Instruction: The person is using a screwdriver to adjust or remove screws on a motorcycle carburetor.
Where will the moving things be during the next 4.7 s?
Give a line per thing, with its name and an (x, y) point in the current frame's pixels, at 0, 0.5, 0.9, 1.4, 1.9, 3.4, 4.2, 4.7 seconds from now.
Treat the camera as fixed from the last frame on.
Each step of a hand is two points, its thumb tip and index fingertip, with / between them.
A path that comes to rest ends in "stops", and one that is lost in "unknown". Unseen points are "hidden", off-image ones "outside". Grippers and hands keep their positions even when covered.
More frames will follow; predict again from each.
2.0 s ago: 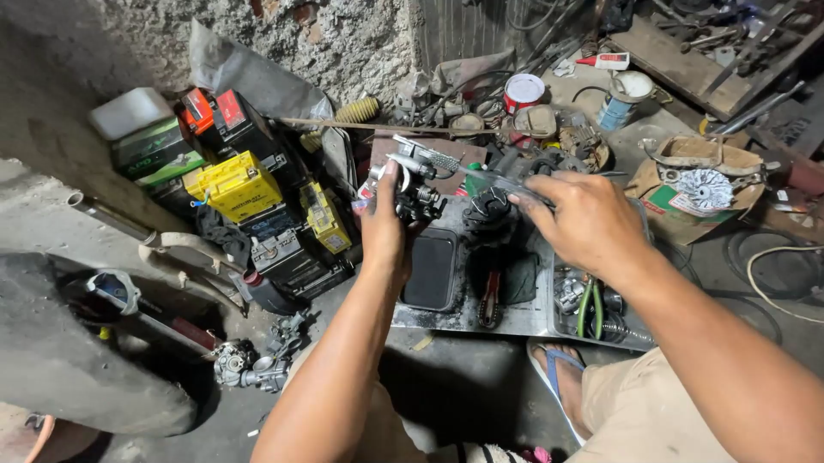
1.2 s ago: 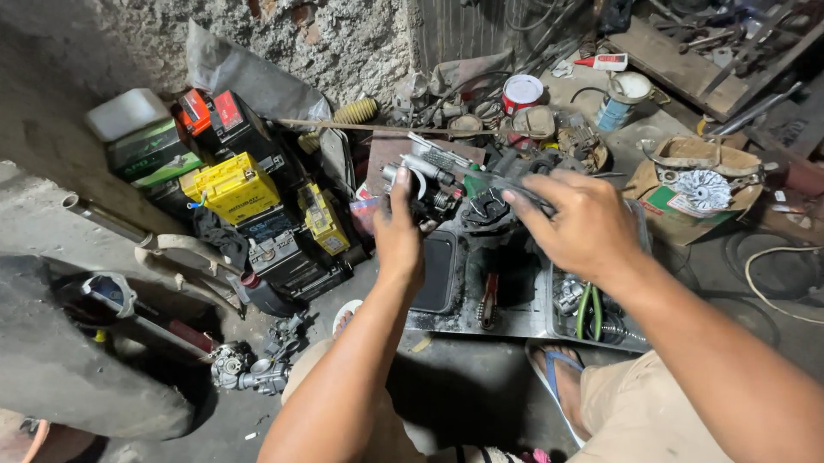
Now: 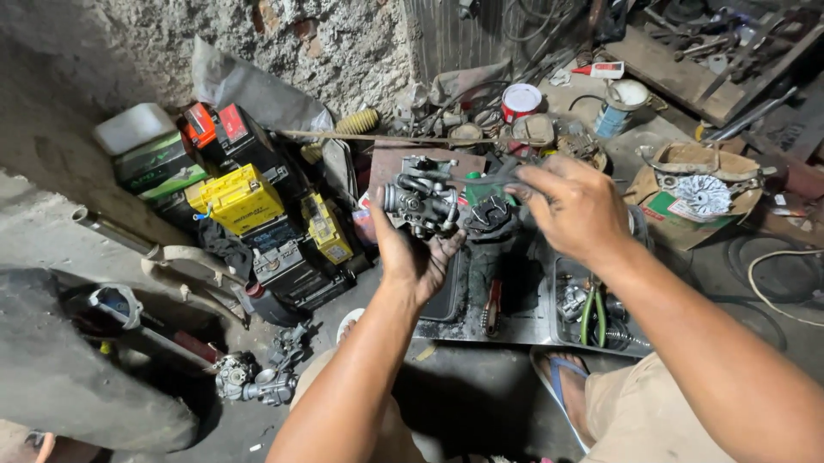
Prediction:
silver motorcycle carburetor: (421, 202) (416, 200) (418, 200) (421, 194) (433, 188) (448, 193) (466, 207) (465, 199)
grimy toothbrush-style cleaning brush: (483, 180) (485, 176) (494, 182) (505, 197) (490, 192) (507, 194) (509, 205) (524, 196)
left hand: (375, 185)/(434, 197) (370, 183)/(429, 195) (375, 182)/(430, 194) (398, 174)/(414, 181) (433, 195)/(406, 194) (467, 232)/(407, 173) (477, 248)/(430, 179) (471, 243)/(428, 171)
right hand: (526, 191)/(522, 182) (534, 188)/(535, 181) (516, 194)/(518, 184) (530, 205)/(524, 205) (515, 205)/(510, 200) (535, 214)/(546, 190) (528, 228)/(531, 201) (556, 218)/(567, 195)

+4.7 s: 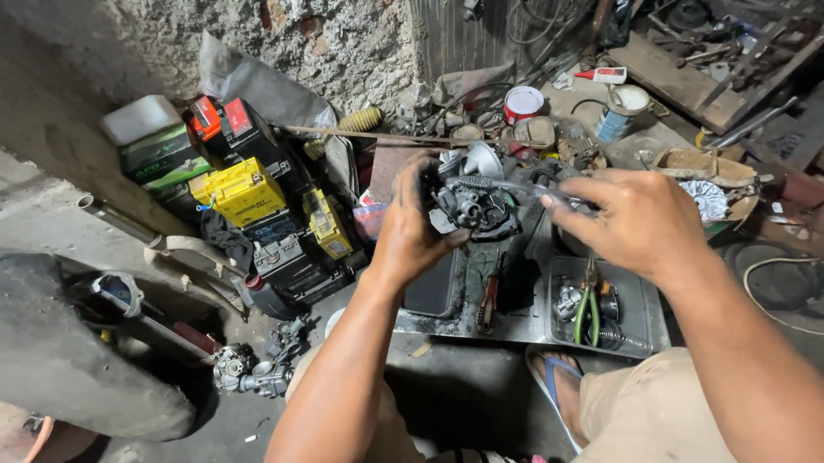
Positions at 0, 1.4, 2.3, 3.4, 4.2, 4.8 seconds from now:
left hand: (468, 234)/(428, 162) (478, 249)/(441, 166) (478, 246)/(450, 166) (478, 233)/(432, 174) (475, 225)/(417, 165) (478, 228)/(418, 165)
right hand: (552, 211)/(563, 190) (534, 203)/(546, 186) (534, 205)/(540, 204) (534, 207)/(547, 201) (538, 189)/(555, 184) (538, 193)/(559, 182)

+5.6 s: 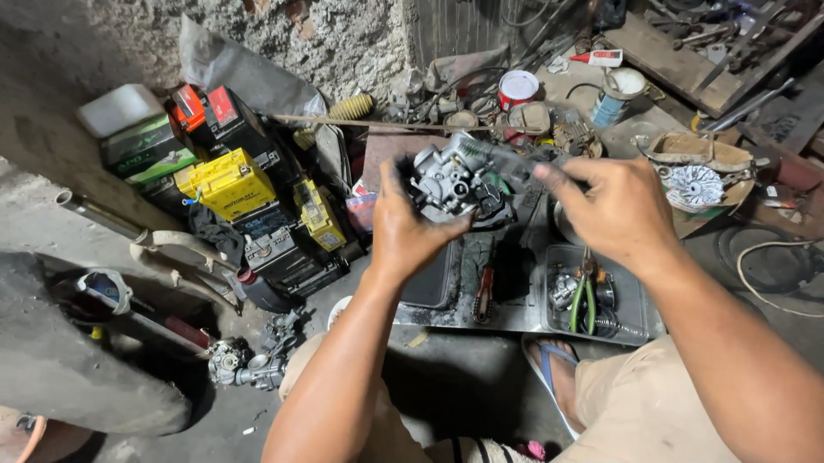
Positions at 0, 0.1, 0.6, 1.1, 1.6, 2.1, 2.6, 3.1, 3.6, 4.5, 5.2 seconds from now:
silver motorcycle carburetor: (444, 177) (441, 175) (432, 171) (444, 177) (448, 180) (448, 184) (447, 180) (453, 175) (456, 179) (431, 200) (404, 186)
grimy toothbrush-style cleaning brush: (521, 163) (513, 177) (522, 167) (516, 173) (520, 178) (518, 161) (518, 156) (520, 154) (533, 143) (454, 163) (475, 235)
left hand: (468, 217)/(409, 162) (466, 212)/(404, 160) (457, 211)/(374, 149) (468, 216)/(404, 154) (470, 220)/(410, 158) (466, 220)/(410, 161) (465, 222)/(407, 155) (465, 228)/(434, 163) (463, 229)/(427, 153) (383, 165)/(419, 177) (371, 171)/(403, 175)
right hand: (548, 166)/(553, 188) (533, 176)/(543, 195) (535, 179)/(549, 175) (534, 189)/(554, 178) (532, 195)/(555, 183) (539, 180)/(553, 172) (534, 182)/(555, 173) (540, 179)/(557, 171) (539, 171)/(547, 165) (469, 175)/(465, 177) (484, 258)/(491, 254)

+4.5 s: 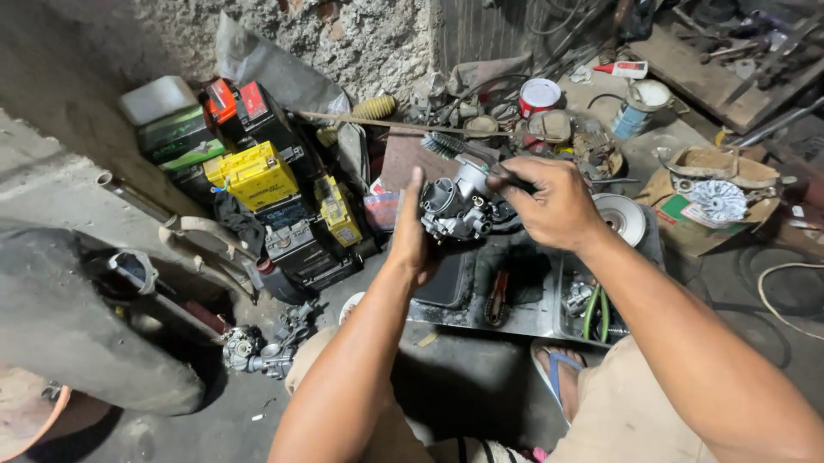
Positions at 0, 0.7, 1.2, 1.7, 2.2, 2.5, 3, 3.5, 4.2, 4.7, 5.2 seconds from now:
silver motorcycle carburetor: (453, 202) (428, 187) (418, 186) (438, 186) (443, 184) (454, 186) (445, 183) (450, 196) (443, 195) (434, 186) (431, 181)
grimy toothbrush-style cleaning brush: (479, 166) (492, 240) (493, 211) (478, 205) (488, 200) (492, 203) (495, 196) (522, 187) (515, 189) (515, 182) (509, 171)
left hand: (410, 165)/(442, 180) (398, 170)/(427, 176) (383, 166)/(414, 173) (391, 173)/(401, 172) (389, 173)/(411, 188) (398, 173)/(416, 184) (400, 161)/(422, 173) (409, 165)/(438, 178) (408, 162)/(439, 178) (399, 163)/(431, 177) (392, 160)/(425, 180)
right hand: (493, 178)/(489, 180) (500, 264)/(507, 261) (504, 218)/(502, 211) (494, 207)/(512, 209) (515, 207)/(523, 197) (512, 203)/(521, 200) (519, 196)/(524, 196) (544, 185)/(559, 186) (534, 186)/(546, 191) (528, 179)/(542, 191) (516, 170)/(527, 185)

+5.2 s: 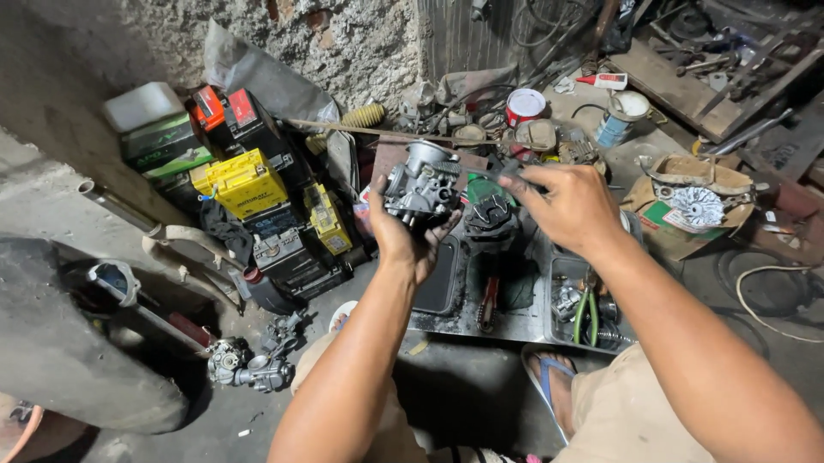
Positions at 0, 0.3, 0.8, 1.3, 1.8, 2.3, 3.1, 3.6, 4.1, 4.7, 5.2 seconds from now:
silver motorcycle carburetor: (422, 184) (430, 188) (442, 194) (436, 192) (441, 190) (443, 185) (438, 178) (444, 176) (449, 180) (444, 168) (441, 166)
grimy toothbrush-style cleaning brush: (500, 174) (494, 180) (477, 198) (486, 185) (496, 178) (500, 172) (496, 190) (509, 175) (500, 203) (514, 188) (491, 204)
left hand: (384, 163)/(416, 182) (395, 163)/(424, 176) (389, 166)/(422, 183) (383, 176)/(418, 192) (385, 181)/(414, 194) (396, 172)/(406, 178) (389, 171)/(392, 179) (410, 165)/(397, 178) (435, 178)/(399, 176) (462, 177)/(414, 142) (432, 178)/(401, 143)
right hand: (507, 173)/(518, 187) (510, 178)/(518, 195) (500, 195)/(509, 195) (507, 185)/(514, 184) (509, 187)/(523, 189) (515, 179)/(525, 189) (517, 202)/(539, 200) (529, 184)/(553, 180) (510, 216)/(541, 215) (534, 195)/(550, 193) (514, 216)/(534, 220)

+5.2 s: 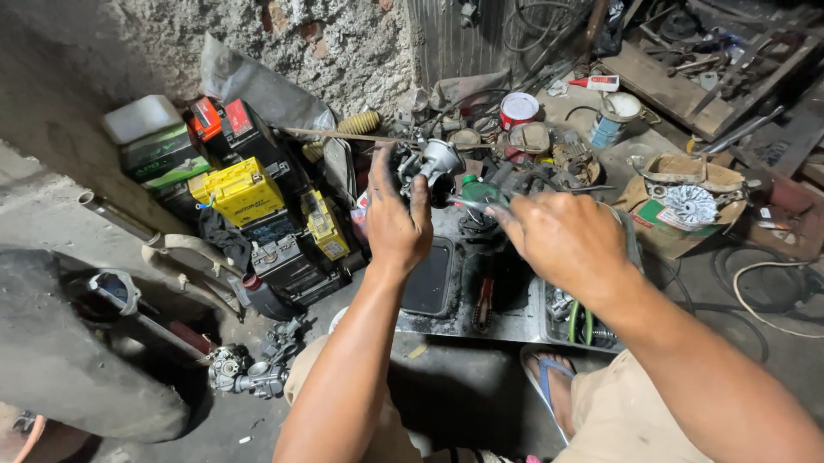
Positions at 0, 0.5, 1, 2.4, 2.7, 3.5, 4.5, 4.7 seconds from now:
silver motorcycle carburetor: (429, 170) (419, 167) (407, 165) (411, 175) (417, 177) (414, 181) (442, 186) (439, 187)
grimy toothbrush-style cleaning brush: (479, 206) (483, 159) (479, 163) (470, 159) (477, 166) (481, 173) (465, 206) (476, 199)
left hand: (420, 182)/(390, 149) (445, 190)/(383, 143) (430, 190)/(364, 147) (384, 158)/(383, 171) (379, 177)/(389, 179) (363, 166)/(411, 176) (381, 172)/(408, 186) (382, 175)/(407, 187)
right hand: (501, 216)/(521, 220) (514, 178)/(525, 175) (508, 186)/(519, 182) (496, 174)/(501, 185) (496, 187)/(498, 196) (499, 182)/(508, 187) (491, 214)/(501, 213) (504, 199)/(512, 201)

